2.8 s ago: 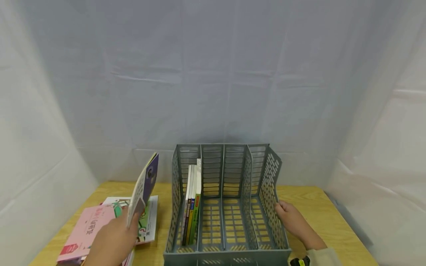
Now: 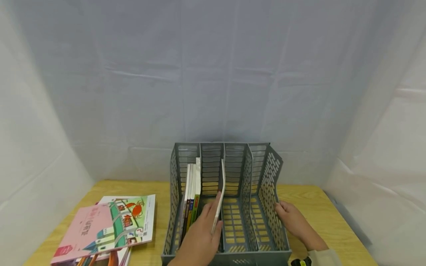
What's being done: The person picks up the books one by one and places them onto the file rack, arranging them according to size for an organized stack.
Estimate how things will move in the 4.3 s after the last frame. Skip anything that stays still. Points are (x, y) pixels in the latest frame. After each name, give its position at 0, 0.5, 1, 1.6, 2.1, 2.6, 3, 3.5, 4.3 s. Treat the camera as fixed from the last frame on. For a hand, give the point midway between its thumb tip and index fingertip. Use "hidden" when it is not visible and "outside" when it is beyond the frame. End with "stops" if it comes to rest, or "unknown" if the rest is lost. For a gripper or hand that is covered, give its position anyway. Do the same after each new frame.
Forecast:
left hand: (217, 203) (216, 218) (205, 210) (215, 210) (214, 218) (172, 214) (170, 224) (167, 229) (115, 222)

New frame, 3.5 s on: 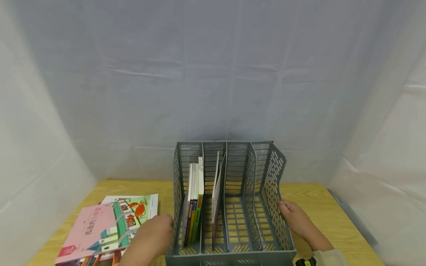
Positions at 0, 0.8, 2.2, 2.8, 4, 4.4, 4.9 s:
pink picture book with house and crab: (110, 226) (110, 226) (91, 225) (84, 189) (143, 183) (147, 182) (154, 189)
left hand: (170, 228) (119, 221) (45, 234) (51, 187) (127, 195) (133, 197) (140, 204)

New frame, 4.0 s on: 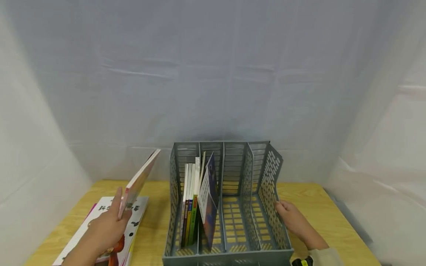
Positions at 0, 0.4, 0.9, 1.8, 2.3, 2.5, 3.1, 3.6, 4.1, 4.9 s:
pink picture book with house and crab: (138, 184) (143, 183) (149, 189) (114, 165) (107, 179) (106, 193) (197, 173) (220, 173) (228, 184) (220, 193)
left hand: (124, 195) (129, 198) (137, 205) (119, 182) (128, 182) (148, 199) (199, 185) (217, 193) (224, 199) (218, 227)

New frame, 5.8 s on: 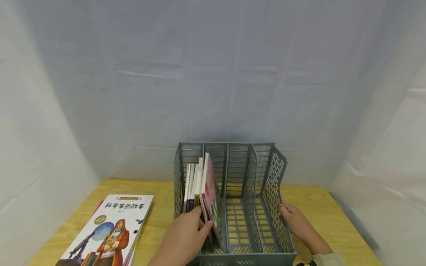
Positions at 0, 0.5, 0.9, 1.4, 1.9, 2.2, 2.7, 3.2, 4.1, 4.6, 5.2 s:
purple picture book: (202, 197) (222, 195) (216, 193) (218, 188) (218, 190) (215, 194) stops
pink picture book with house and crab: (211, 197) (225, 195) (224, 193) (220, 188) (223, 190) (218, 196) stops
white book with scientist on cover: (111, 229) (111, 229) (111, 229) (111, 229) (111, 229) (111, 229) (111, 229) (111, 229) (112, 229) (111, 228) (110, 217)
left hand: (205, 218) (217, 215) (217, 209) (210, 204) (216, 211) (210, 217) (156, 200) (103, 223) (93, 233) (99, 233) (86, 218)

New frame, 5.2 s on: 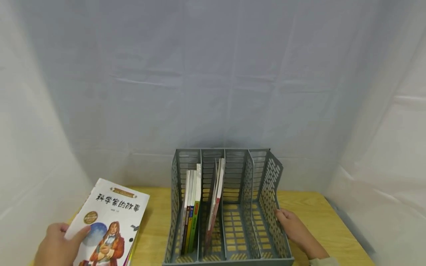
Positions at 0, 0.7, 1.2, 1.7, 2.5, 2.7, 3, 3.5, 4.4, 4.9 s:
white book with scientist on cover: (105, 225) (103, 201) (123, 192) (119, 193) (121, 193) (121, 192) (125, 192) (121, 194) (99, 179) hidden
left hand: (79, 227) (111, 217) (121, 211) (120, 213) (121, 211) (121, 210) (123, 211) (121, 213) (122, 199) unknown
right hand: (269, 212) (268, 212) (267, 212) (266, 212) (267, 198) (266, 199) (266, 197) (266, 202) (266, 202) unknown

